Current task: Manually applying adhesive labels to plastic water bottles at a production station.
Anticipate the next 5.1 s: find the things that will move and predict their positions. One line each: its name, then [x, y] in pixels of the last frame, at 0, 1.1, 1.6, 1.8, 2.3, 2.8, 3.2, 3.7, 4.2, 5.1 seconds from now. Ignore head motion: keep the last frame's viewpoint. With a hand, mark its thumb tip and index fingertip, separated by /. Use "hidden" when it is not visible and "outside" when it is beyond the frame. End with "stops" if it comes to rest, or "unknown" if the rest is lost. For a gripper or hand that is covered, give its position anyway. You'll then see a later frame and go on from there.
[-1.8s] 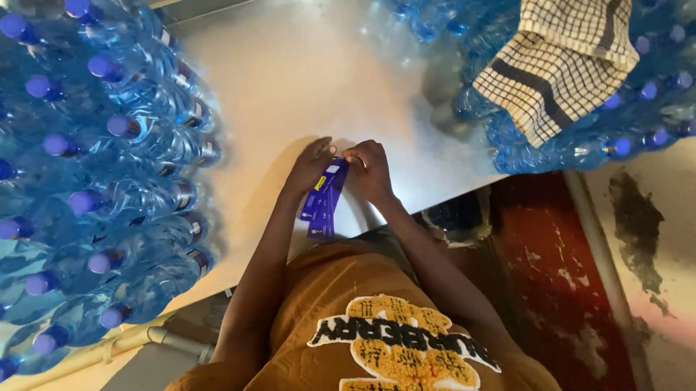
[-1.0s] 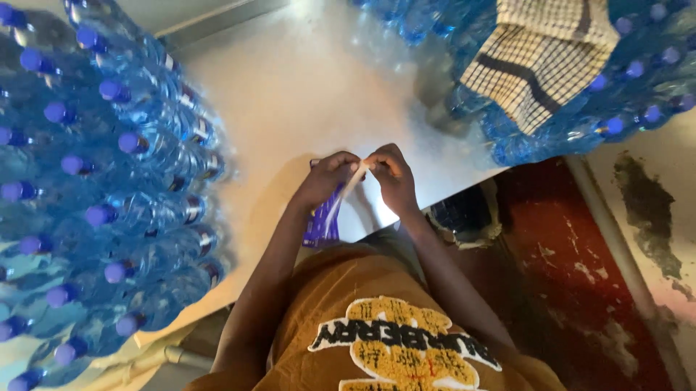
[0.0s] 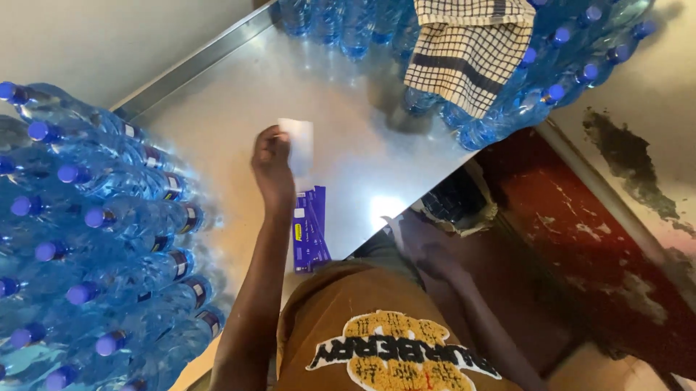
purple adhesive label: [297, 147] hidden [491, 165] [411, 145] [354, 150] [360, 175] [360, 175] [350, 185] [345, 183] [271, 222]
blue plastic water bottle: hidden [358, 20] [357, 14] [351, 101] [361, 151] [361, 153] [361, 153] [346, 161] [349, 160] [267, 175]
left hand: [286, 139]/[282, 131] [379, 171]/[373, 158] [374, 37]/[335, 11] [368, 105]/[340, 97] [352, 184]/[343, 169] [334, 177]/[332, 186] [336, 174]/[334, 184] [335, 190]/[336, 192] [333, 175]/[329, 184] [297, 221]/[251, 203]
right hand: [394, 247]/[391, 231] [669, 275]/[670, 271] [508, 203]/[515, 198] [456, 176]/[465, 160] [377, 163]/[386, 150] [385, 193]/[394, 183] [384, 190]/[395, 184] [368, 176]/[365, 175] [348, 145]/[346, 149] [265, 186]/[261, 158]

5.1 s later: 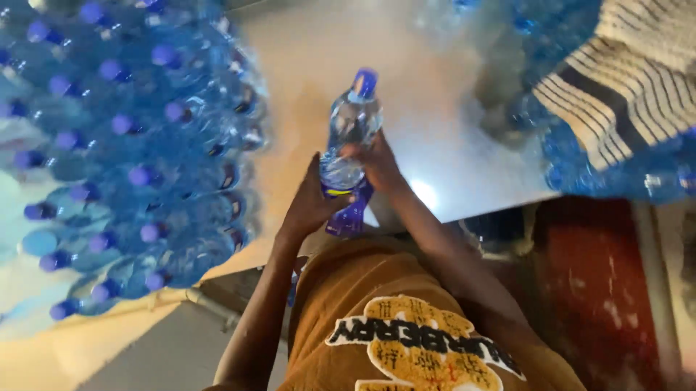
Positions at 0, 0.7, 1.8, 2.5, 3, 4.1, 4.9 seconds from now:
purple adhesive label: [339, 191] hidden hidden [262, 163] stops
blue plastic water bottle: [350, 139] [232, 162] stops
purple adhesive label: hidden [344, 200] [376, 183] [399, 144] [447, 152] [658, 287] [439, 135]
blue plastic water bottle: hidden hidden hidden hidden hidden outside [434, 137]
white label backing strip: hidden hidden hidden [423, 164] [453, 228] hidden hidden
left hand: [360, 198]/[320, 157] [266, 179]/[233, 185] [400, 138]/[403, 140] [381, 119]/[384, 120] [443, 132]/[436, 123] [493, 17]/outside [437, 159]/[428, 147]
right hand: [344, 148]/[349, 116] [308, 155]/[307, 134] [420, 150]/[418, 141] [430, 171]/[442, 164] [460, 186]/[462, 167] [669, 317]/[665, 293] [453, 149]/[463, 135]

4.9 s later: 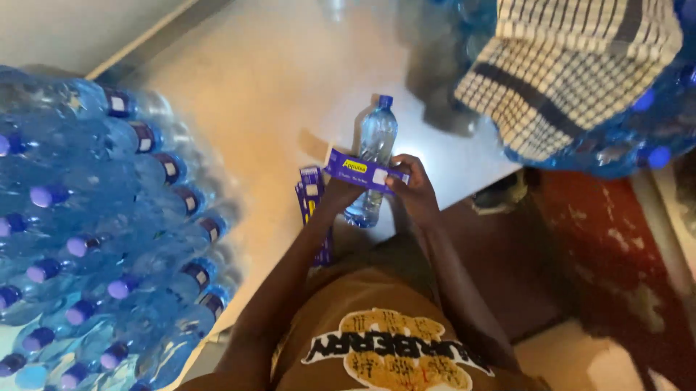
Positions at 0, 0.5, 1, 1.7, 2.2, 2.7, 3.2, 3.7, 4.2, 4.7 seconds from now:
purple adhesive label: [364, 172] [371, 204] [374, 203] [366, 198] [353, 205] [355, 210] [321, 247] hidden hidden hidden
blue plastic water bottle: [371, 157] [384, 161] [384, 161] [376, 159] [359, 169] [366, 178] [319, 195] [211, 293] [188, 289] [188, 289]
purple adhesive label: hidden hidden hidden hidden hidden hidden hidden [279, 242] [299, 233] [292, 255]
left hand: [379, 180]/[371, 163] [359, 191]/[350, 188] [367, 186]/[359, 192] [350, 188]/[346, 187] [344, 182]/[345, 187] [344, 195]/[342, 195] [327, 254]/[298, 217] [252, 268]/[210, 274] [263, 261]/[254, 269] [312, 188]/[322, 180]
right hand: [386, 178]/[394, 157] [398, 206]/[409, 184] [399, 208]/[410, 190] [382, 198]/[387, 181] [364, 215]/[366, 182] [396, 145]/[358, 151] [351, 161]/[301, 163] [219, 319]/[189, 276] [295, 186]/[292, 166] [320, 190]/[306, 191]

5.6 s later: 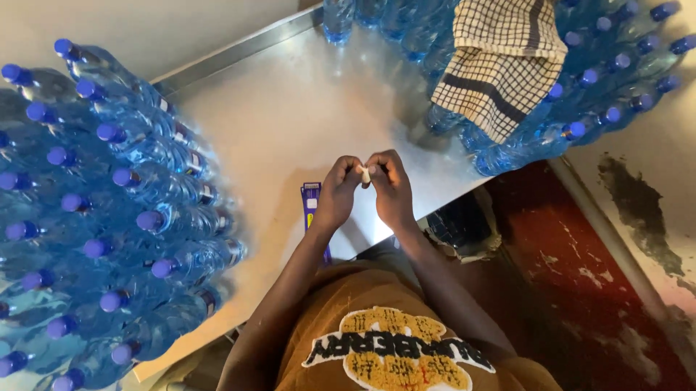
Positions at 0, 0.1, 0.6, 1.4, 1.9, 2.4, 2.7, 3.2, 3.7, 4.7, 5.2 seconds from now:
purple adhesive label: [363, 176] [357, 167] [362, 196] [394, 154] [398, 220] [411, 211] [559, 237] outside [494, 215] [371, 207] [375, 205]
blue plastic water bottle: [526, 151] [526, 151] [526, 151] [526, 151] [526, 151] [526, 151] [526, 151] [544, 143] [379, 180] stops
white label backing strip: hidden hidden [389, 216] [414, 238] hidden hidden hidden hidden hidden hidden hidden
left hand: [357, 167]/[364, 170] [350, 164]/[356, 165] [348, 160]/[352, 159] [381, 152]/[380, 146] [420, 201]/[415, 180] [421, 185]/[422, 182] [388, 190]/[389, 195] [538, 167]/[521, 131] [399, 178]/[370, 174] [360, 210]/[347, 207] [361, 208]/[348, 204]
right hand: [371, 163]/[366, 168] [370, 171]/[368, 173] [385, 217]/[392, 208] [423, 246]/[424, 234] [426, 197]/[423, 192] [433, 201]/[426, 199] [612, 270]/[613, 266] [673, 329]/[690, 338] [522, 194]/[515, 185] [394, 220]/[404, 215] [396, 214]/[405, 213]

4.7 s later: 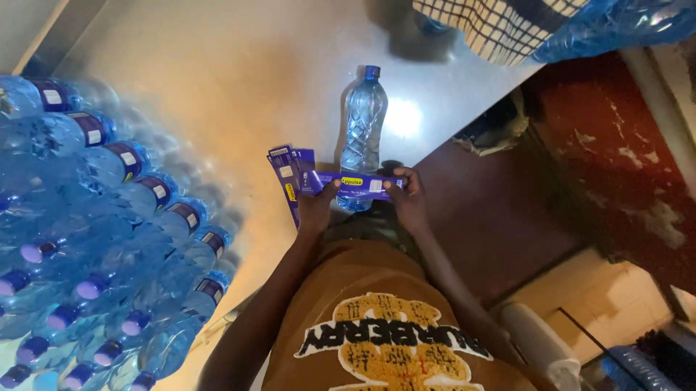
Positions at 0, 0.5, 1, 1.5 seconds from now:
purple adhesive label: [351, 184] [354, 182] [343, 179] [336, 179]
blue plastic water bottle: [362, 136] [362, 136] [343, 135] [336, 142]
left hand: [341, 180]/[327, 175] [342, 178]/[327, 171] [326, 170]/[326, 169] [320, 177]/[329, 180]
right hand: [384, 182]/[397, 171] [385, 178]/[397, 170] [361, 168]/[362, 157] [351, 161]/[348, 143]

